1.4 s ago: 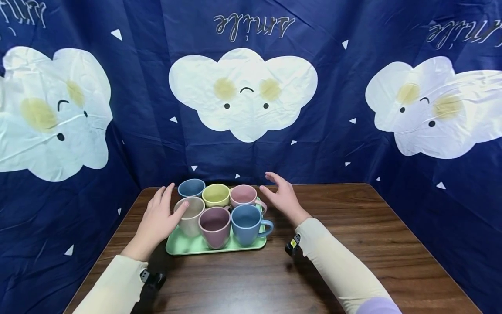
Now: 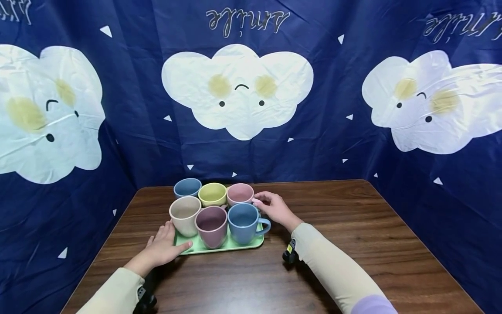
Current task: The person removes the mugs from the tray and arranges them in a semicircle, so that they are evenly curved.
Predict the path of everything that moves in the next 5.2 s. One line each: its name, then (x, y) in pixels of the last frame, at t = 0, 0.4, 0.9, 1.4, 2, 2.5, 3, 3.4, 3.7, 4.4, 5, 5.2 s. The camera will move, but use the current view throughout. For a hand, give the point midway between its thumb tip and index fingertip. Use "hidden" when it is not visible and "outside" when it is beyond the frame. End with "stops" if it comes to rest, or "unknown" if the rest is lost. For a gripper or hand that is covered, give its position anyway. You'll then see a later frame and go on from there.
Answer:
pink mug: (240, 194) (242, 194) (244, 194) (253, 190) (266, 188) (278, 189) (284, 192) (285, 192) stops
left hand: (174, 233) (174, 237) (172, 245) (171, 239) stops
right hand: (246, 201) (249, 200) (252, 196) (261, 190) (275, 187) (286, 189) (292, 191) (294, 192) (294, 193) (296, 196) (296, 195) (297, 190)

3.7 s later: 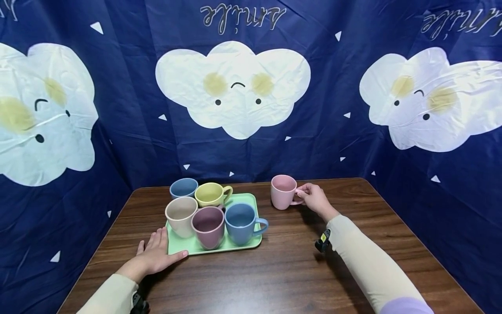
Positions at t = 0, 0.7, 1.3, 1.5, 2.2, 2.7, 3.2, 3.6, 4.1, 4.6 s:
right hand: (292, 193) (293, 195) (294, 194) (294, 189) (273, 184) (257, 200) (251, 212) (249, 221) stops

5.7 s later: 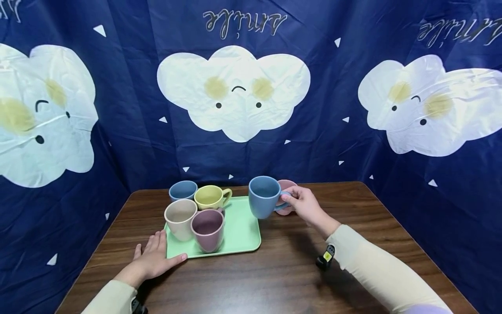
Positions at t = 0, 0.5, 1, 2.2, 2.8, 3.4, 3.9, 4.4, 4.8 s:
blue mug: (264, 196) (277, 184) (288, 174) (308, 164) (311, 168) (308, 176) (308, 182) (306, 184) (305, 185)
right hand: (274, 197) (286, 185) (299, 175) (318, 166) (320, 171) (317, 179) (317, 185) (314, 187) (313, 188)

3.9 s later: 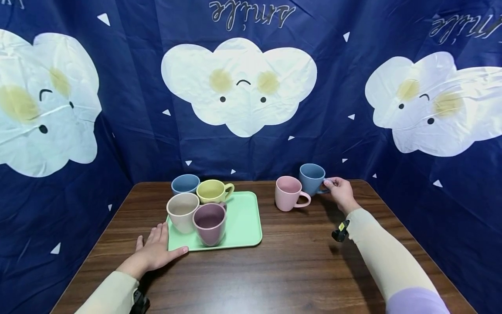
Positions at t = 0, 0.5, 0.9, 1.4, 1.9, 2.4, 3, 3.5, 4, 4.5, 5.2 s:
right hand: (320, 182) (317, 184) (316, 185) (315, 187) (316, 187) (315, 187) (314, 188) (316, 188) (316, 186) (313, 168) (270, 160)

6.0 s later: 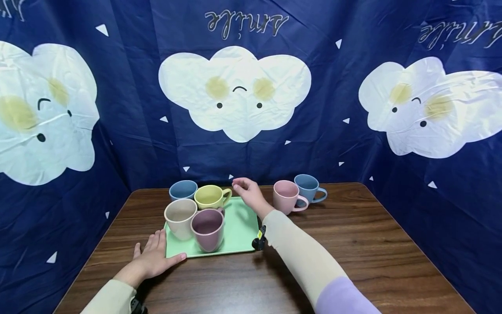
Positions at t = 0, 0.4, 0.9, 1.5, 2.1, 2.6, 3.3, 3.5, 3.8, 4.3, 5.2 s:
yellow-green mug: (209, 197) (209, 197) (209, 197) (209, 197) (217, 194) (227, 190) (243, 183) (252, 183) (266, 182) (292, 176) (325, 185)
right hand: (227, 184) (218, 188) (215, 192) (216, 194) (225, 190) (235, 184) (253, 176) (262, 175) (277, 174) (303, 171) (336, 179)

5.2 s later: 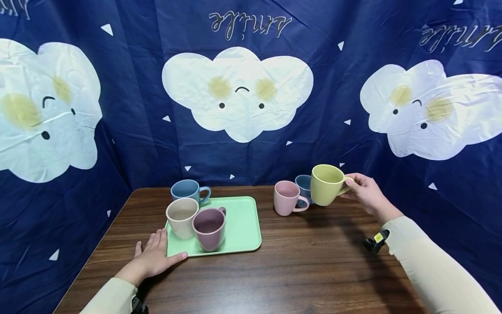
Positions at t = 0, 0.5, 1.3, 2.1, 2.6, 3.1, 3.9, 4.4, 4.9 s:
yellow-green mug: (326, 185) (332, 193) (334, 201) (333, 202) (332, 202) (331, 202) stops
right hand: (338, 179) (343, 189) (345, 198) (343, 199) (342, 199) (342, 199) stops

